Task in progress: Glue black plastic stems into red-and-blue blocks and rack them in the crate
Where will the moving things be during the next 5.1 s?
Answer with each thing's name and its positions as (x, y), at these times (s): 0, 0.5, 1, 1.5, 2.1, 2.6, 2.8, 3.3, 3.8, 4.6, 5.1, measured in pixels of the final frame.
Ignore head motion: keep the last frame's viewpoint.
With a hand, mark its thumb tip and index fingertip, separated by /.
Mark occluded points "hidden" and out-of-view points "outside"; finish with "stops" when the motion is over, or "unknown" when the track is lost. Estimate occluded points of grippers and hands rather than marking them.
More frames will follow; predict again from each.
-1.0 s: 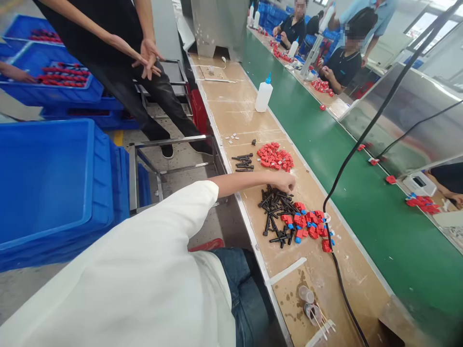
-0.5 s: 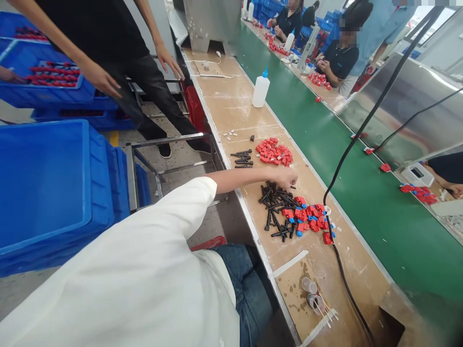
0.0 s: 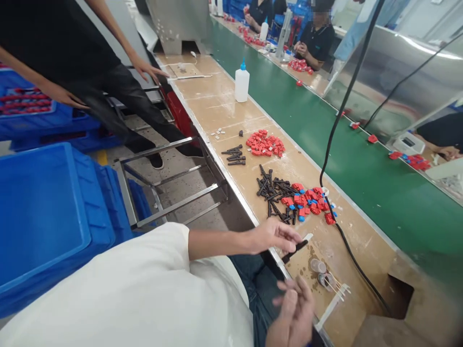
black plastic stem: (294, 252) (294, 274) (294, 276) (306, 289) (306, 274) (300, 269) (299, 271) (297, 273) (298, 268) (301, 274) (305, 278)
left hand: (299, 246)/(301, 238) (290, 235)/(293, 225) (283, 186)/(280, 178) (309, 279)/(307, 290) (312, 275)/(303, 283) (306, 272)/(297, 275) (306, 275)/(298, 277) (301, 279)/(298, 278) (303, 273)/(298, 276) (307, 283)/(303, 283) (310, 288)/(307, 285)
right hand: (288, 288)/(294, 273) (280, 271)/(274, 270) (279, 277)/(272, 271) (304, 298)/(295, 289) (334, 320)/(336, 316) (335, 306)/(330, 299) (334, 305)/(329, 299) (334, 298)/(329, 292) (340, 297)/(337, 299) (338, 301)/(334, 301) (339, 306)/(332, 301)

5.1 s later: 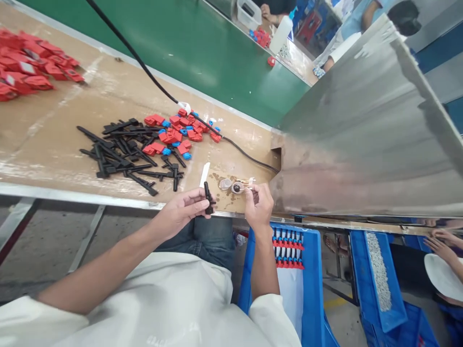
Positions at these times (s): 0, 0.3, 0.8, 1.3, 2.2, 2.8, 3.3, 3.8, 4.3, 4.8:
black plastic stem: (208, 198) (211, 186) (222, 177) (222, 172) (233, 173) (231, 175) (230, 176) (227, 180) (229, 182) (230, 189)
wooden cotton swab: hidden hidden (249, 181) (251, 180) (259, 187) (252, 188) (240, 196) (244, 197) (240, 204) (240, 214)
left hand: (214, 202)/(216, 199) (215, 190)/(218, 190) (226, 178)/(228, 180) (224, 169)/(227, 175) (234, 169)/(239, 175) (235, 171)/(240, 178) (231, 172)/(236, 182) (232, 176)/(238, 184) (234, 180)/(240, 188) (238, 187)/(240, 193)
right hand: (248, 190)/(245, 190) (246, 186)/(246, 187) (258, 179)/(257, 184) (254, 180)/(257, 181) (261, 186)/(263, 188) (253, 190)/(255, 187) (242, 200)/(239, 204) (248, 201)/(245, 199) (244, 210)/(238, 208) (244, 216)/(235, 215)

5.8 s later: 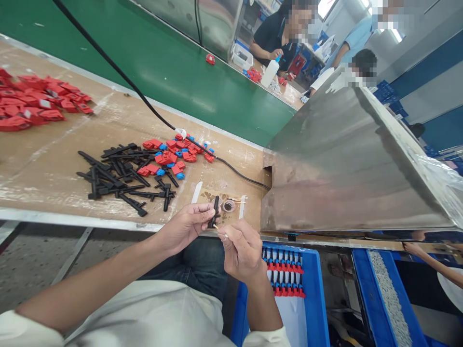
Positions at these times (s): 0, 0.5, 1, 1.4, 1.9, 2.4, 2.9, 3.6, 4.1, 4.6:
black plastic stem: (215, 212) (215, 212) (214, 212) (214, 211) (213, 211) (215, 212) (202, 209) (194, 208) stops
wooden cotton swab: (220, 230) (220, 229) (220, 229) (218, 228) (218, 228) (222, 229) (219, 222) (205, 233) (221, 227) (241, 205)
left hand: (221, 213)/(221, 215) (220, 212)/(218, 216) (220, 213)/(217, 215) (219, 213)/(218, 214) (219, 213)/(217, 215) (218, 214)/(217, 214) (202, 208)/(212, 211) (190, 209)/(205, 210) (188, 210)/(204, 211) (183, 209)/(201, 209)
right hand: (224, 236)/(216, 233) (224, 235)/(216, 233) (224, 235)/(215, 233) (223, 234)/(215, 232) (223, 234)/(215, 231) (226, 232)/(218, 231) (224, 223)/(218, 223) (209, 233)/(199, 237) (224, 228)/(220, 227) (241, 205)/(244, 206)

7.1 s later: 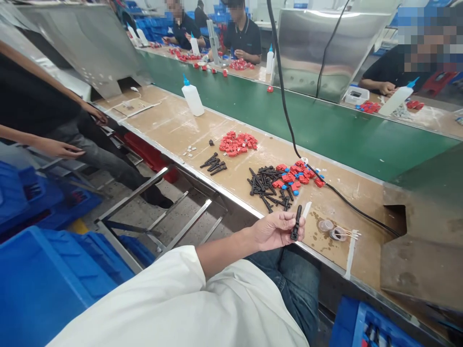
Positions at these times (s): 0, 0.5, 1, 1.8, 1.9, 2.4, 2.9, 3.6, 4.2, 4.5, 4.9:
black plastic stem: (297, 223) (292, 219) (289, 208) (304, 216) (304, 215) (304, 214) (304, 211) (301, 208) (301, 209) (300, 209) (281, 200)
red-and-blue plastic block: hidden hidden hidden hidden hidden hidden hidden (300, 177) (303, 182) (308, 177) (301, 200)
left hand: (297, 224)/(298, 225) (293, 221)/(295, 221) (289, 209)/(291, 210) (306, 215)/(305, 218) (306, 215)/(305, 218) (306, 211)/(305, 217) (303, 207)/(307, 214) (299, 203)/(307, 212) (299, 205)/(307, 215) (298, 206)/(306, 214) (275, 196)/(284, 207)

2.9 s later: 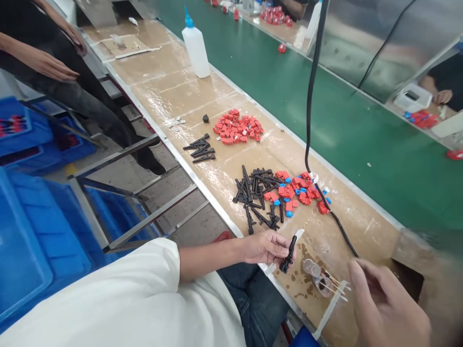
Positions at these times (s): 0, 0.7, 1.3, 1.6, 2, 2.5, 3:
black plastic stem: (289, 254) (285, 252) (285, 253) (284, 254) (258, 242) (240, 239) (245, 232)
red-and-blue plastic block: hidden (303, 195) (303, 202) (311, 203) (289, 240) (281, 232) (282, 230)
left hand: (288, 253)/(292, 257) (284, 248)/(293, 258) (283, 253)/(292, 261) (281, 254)/(290, 261) (248, 238)/(260, 249) (231, 238)/(244, 244) (238, 232)/(252, 236)
right hand: (348, 266)/(349, 266) (300, 196)/(302, 199) (300, 208)/(299, 200) (302, 208)/(301, 199) (293, 236)/(291, 226) (296, 234)/(292, 224) (284, 234)/(283, 228)

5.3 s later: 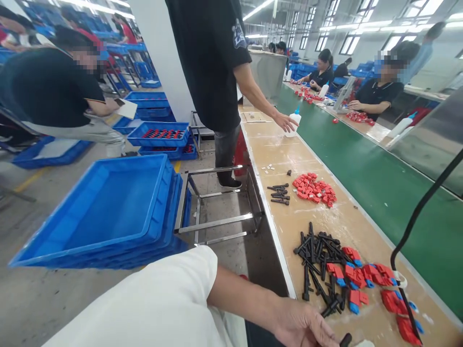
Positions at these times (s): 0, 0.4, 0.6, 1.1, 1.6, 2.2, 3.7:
black plastic stem: (346, 340) outside outside outside outside outside hidden

